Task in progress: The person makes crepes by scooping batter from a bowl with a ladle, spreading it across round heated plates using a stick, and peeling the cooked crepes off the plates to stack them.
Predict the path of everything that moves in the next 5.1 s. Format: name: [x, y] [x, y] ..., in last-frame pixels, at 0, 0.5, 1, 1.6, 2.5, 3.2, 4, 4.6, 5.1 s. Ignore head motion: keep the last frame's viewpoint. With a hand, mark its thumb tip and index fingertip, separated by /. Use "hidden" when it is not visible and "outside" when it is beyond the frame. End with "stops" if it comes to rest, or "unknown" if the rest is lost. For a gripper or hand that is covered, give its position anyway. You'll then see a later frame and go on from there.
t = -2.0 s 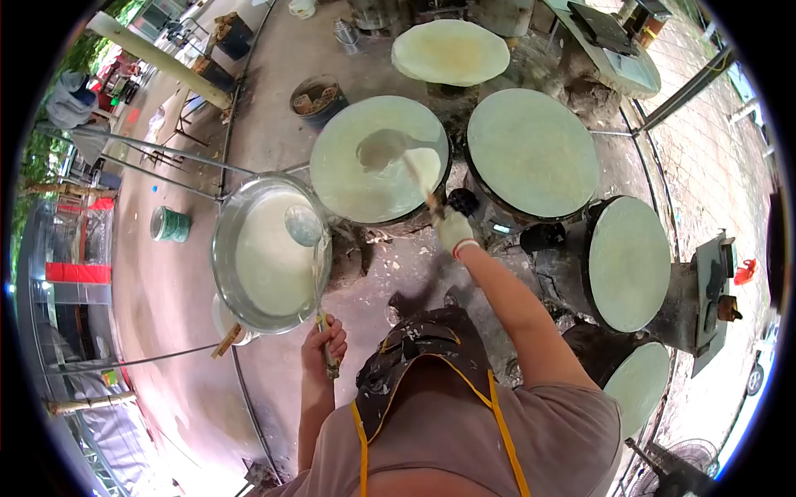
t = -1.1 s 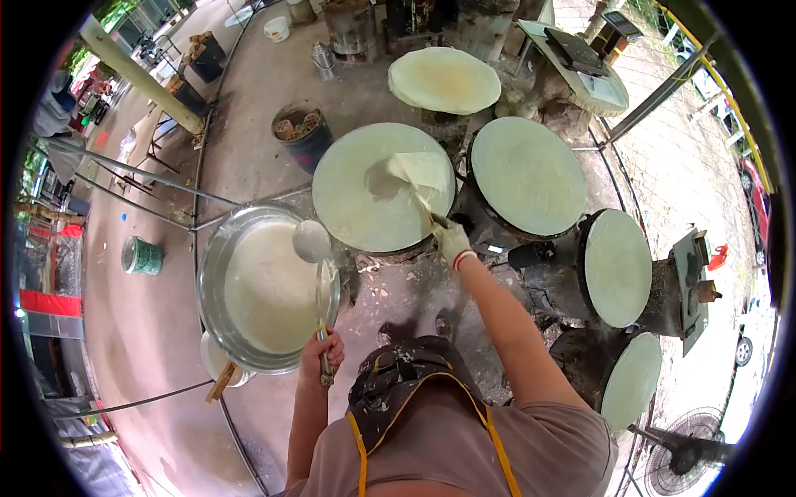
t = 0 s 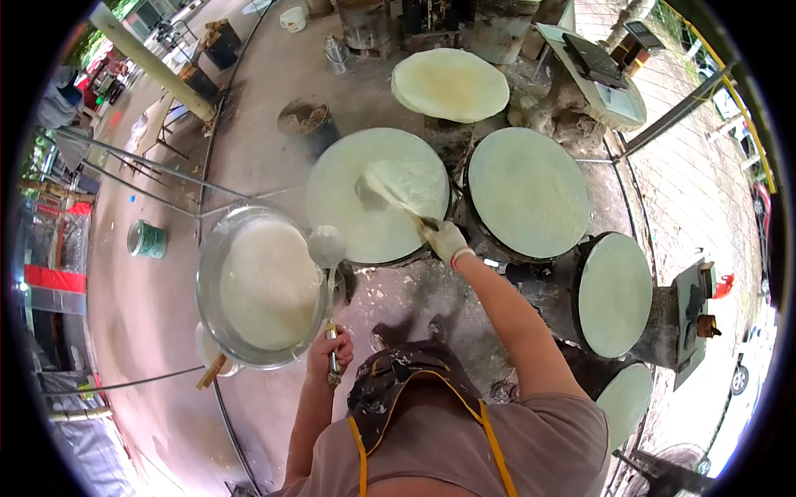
metal ladle: [330, 292] [344, 297] [340, 259] [362, 326] outside outside outside outside outside
long flat spreading stick: [404, 209] [422, 190] [377, 244] [492, 338] outside outside outside outside outside
left hand: [339, 338]/[340, 329] [354, 332]/[357, 331] [360, 289]/[358, 287] [355, 359]/[346, 364] outside outside outside outside outside
right hand: [424, 227]/[426, 222] [430, 210]/[427, 205] [396, 288]/[394, 290] [475, 373]/[483, 363] outside outside outside outside outside

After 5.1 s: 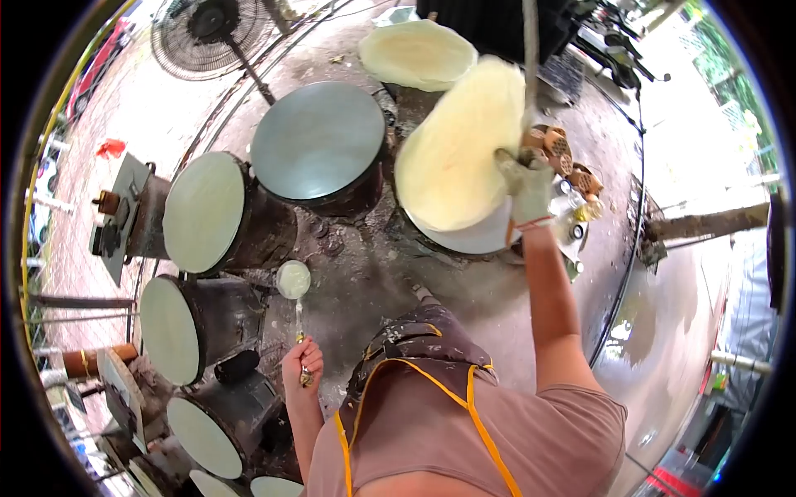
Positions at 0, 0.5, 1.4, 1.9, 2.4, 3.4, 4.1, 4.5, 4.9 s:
metal ladle: [298, 316] [294, 285] [290, 302] outside outside outside outside [437, 320] [510, 187]
long flat spreading stick: [530, 99] outside [385, 83] [316, 406] outside outside [329, 479] [440, 256] [522, 237]
large round crepe: [460, 147] [475, 59] [419, 56] stops
left hand: [303, 341]/[306, 341] [307, 306]/[309, 307] [318, 330]/[320, 326] outside/[392, 493] [453, 494]/[453, 494] outside outside [466, 347]/[463, 353] [517, 235]/[514, 236]
right hand: [501, 153]/[503, 150] outside [403, 90]/[400, 82] [330, 404]/[326, 405] outside/[390, 493] outside [367, 478]/[357, 473] [482, 277]/[469, 263] [556, 268]/[551, 251]

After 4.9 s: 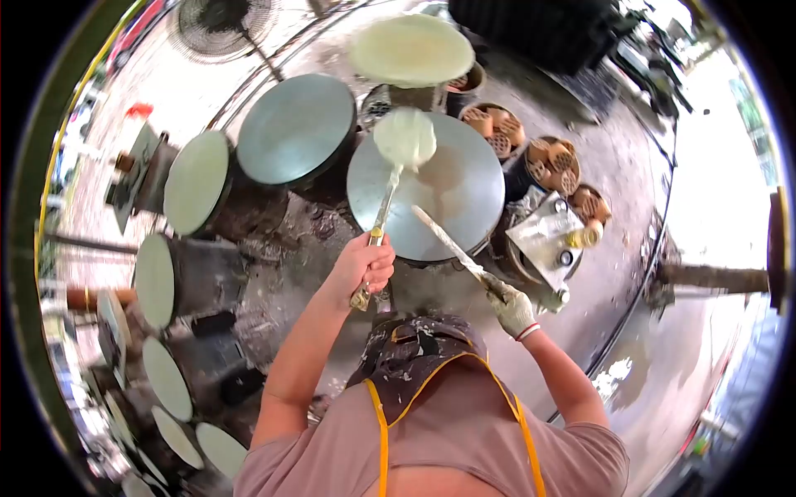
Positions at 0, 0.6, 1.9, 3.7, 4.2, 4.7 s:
metal ladle: [389, 193] [442, 173] [356, 147] [362, 249] [357, 256] [218, 241]
long flat spreading stick: [455, 251] [478, 235] [459, 180] [459, 165] [426, 228] [364, 252]
left hand: [390, 247]/[385, 247] [414, 198]/[414, 186] [304, 183]/[318, 162] [353, 319]/[346, 314] [340, 320]/[333, 314] [241, 308]/[235, 304]
right hand: [490, 293]/[488, 273] [461, 261]/[475, 258] [455, 202]/[459, 197] [468, 194]/[461, 190] [458, 247]/[453, 249] [356, 265]/[358, 261]

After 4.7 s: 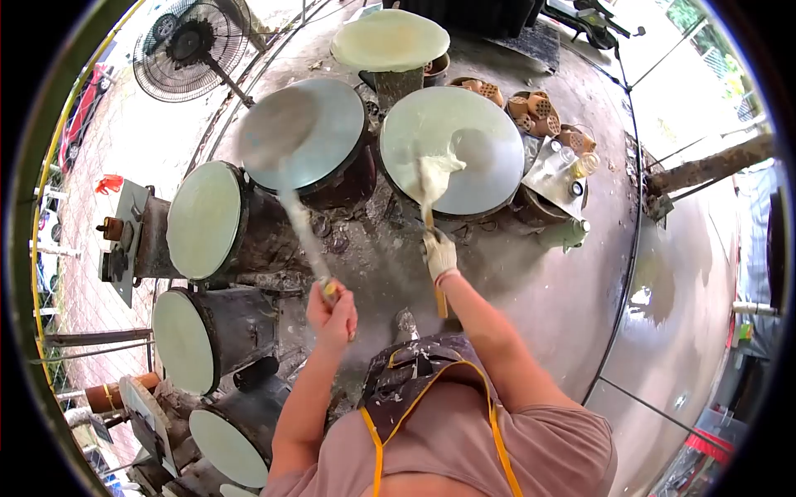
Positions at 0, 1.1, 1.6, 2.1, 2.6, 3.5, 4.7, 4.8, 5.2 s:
metal ladle: [300, 221] [358, 294] [490, 268] [487, 249] [448, 245] [471, 232] [311, 86] [299, 82] [298, 99]
long flat spreading stick: [428, 217] [496, 196] [509, 211] [522, 189] [525, 182] [488, 160] [448, 132] [410, 122] [348, 123]
left hand: [348, 292]/[339, 291] [392, 353]/[388, 343] [513, 325]/[507, 317] [506, 307]/[502, 300] [462, 298]/[460, 290] [485, 265]/[484, 269] [325, 132]/[321, 131] [309, 124]/[305, 122] [286, 131]/[284, 126]
right hand: [425, 232]/[423, 229] [498, 228]/[497, 226] [529, 234]/[527, 233] [537, 224]/[535, 218] [522, 204]/[521, 196] [504, 180]/[500, 176] [453, 159]/[452, 151] [412, 148]/[414, 142] [346, 148]/[355, 142]

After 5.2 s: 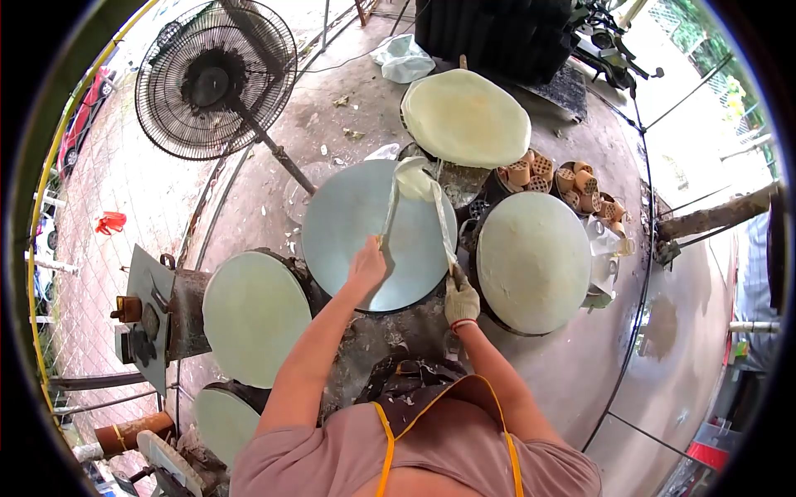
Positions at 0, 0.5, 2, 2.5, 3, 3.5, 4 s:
metal ladle: [392, 209] [344, 209] [262, 297] [264, 348] [288, 365] [306, 387] [274, 423]
long flat spreading stick: [448, 242] [404, 222] [385, 219] [394, 264] [408, 228] [395, 252] [337, 342]
left hand: [380, 252]/[374, 244] [327, 260]/[324, 241] [295, 334]/[290, 321] [308, 379]/[300, 366] [334, 394]/[324, 381] [346, 416]/[338, 402] [300, 458]/[299, 445]
right hand: [449, 276]/[454, 265] [412, 249]/[410, 251] [401, 228]/[399, 225] [430, 252]/[431, 259] [429, 221]/[422, 223] [431, 247]/[429, 250] [346, 354]/[346, 346]

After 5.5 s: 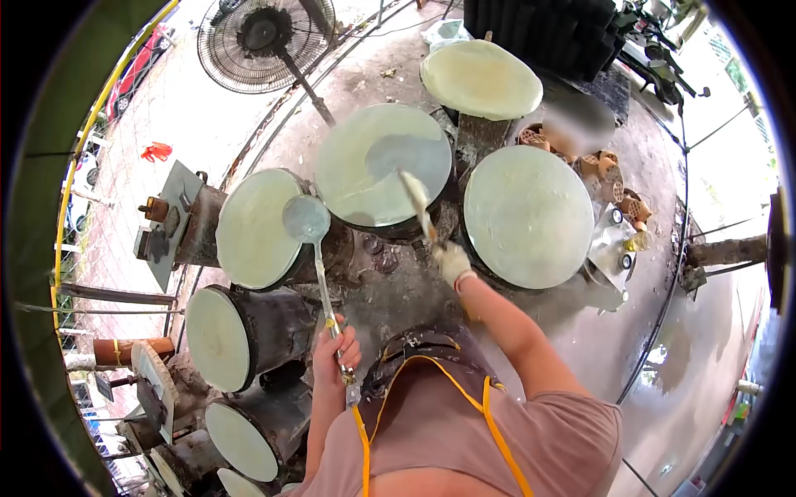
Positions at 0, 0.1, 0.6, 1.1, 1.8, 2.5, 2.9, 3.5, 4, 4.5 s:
metal ladle: [322, 283] [334, 279] [336, 259] [306, 258] [311, 255] [337, 250] [338, 253] [343, 218] [250, 284] [198, 401]
long flat spreading stick: [424, 217] [432, 210] [418, 250] [411, 167] [426, 201] [408, 166] [417, 168] [415, 203] [342, 224] [188, 288]
left hand: [338, 335]/[340, 319] [349, 332]/[351, 317] [348, 316]/[352, 299] [314, 308]/[316, 294] [315, 300]/[319, 289] [344, 293]/[347, 283] [349, 284]/[350, 283] [357, 247]/[357, 246] [265, 314]/[269, 309] [211, 408]/[211, 405]
right hand: [432, 250]/[440, 246] [437, 243]/[442, 241] [439, 274]/[439, 270] [428, 190]/[431, 183] [423, 219]/[429, 214] [423, 179]/[423, 174] [433, 185]/[428, 179] [429, 227]/[426, 221] [356, 253]/[356, 247] [194, 299]/[201, 291]

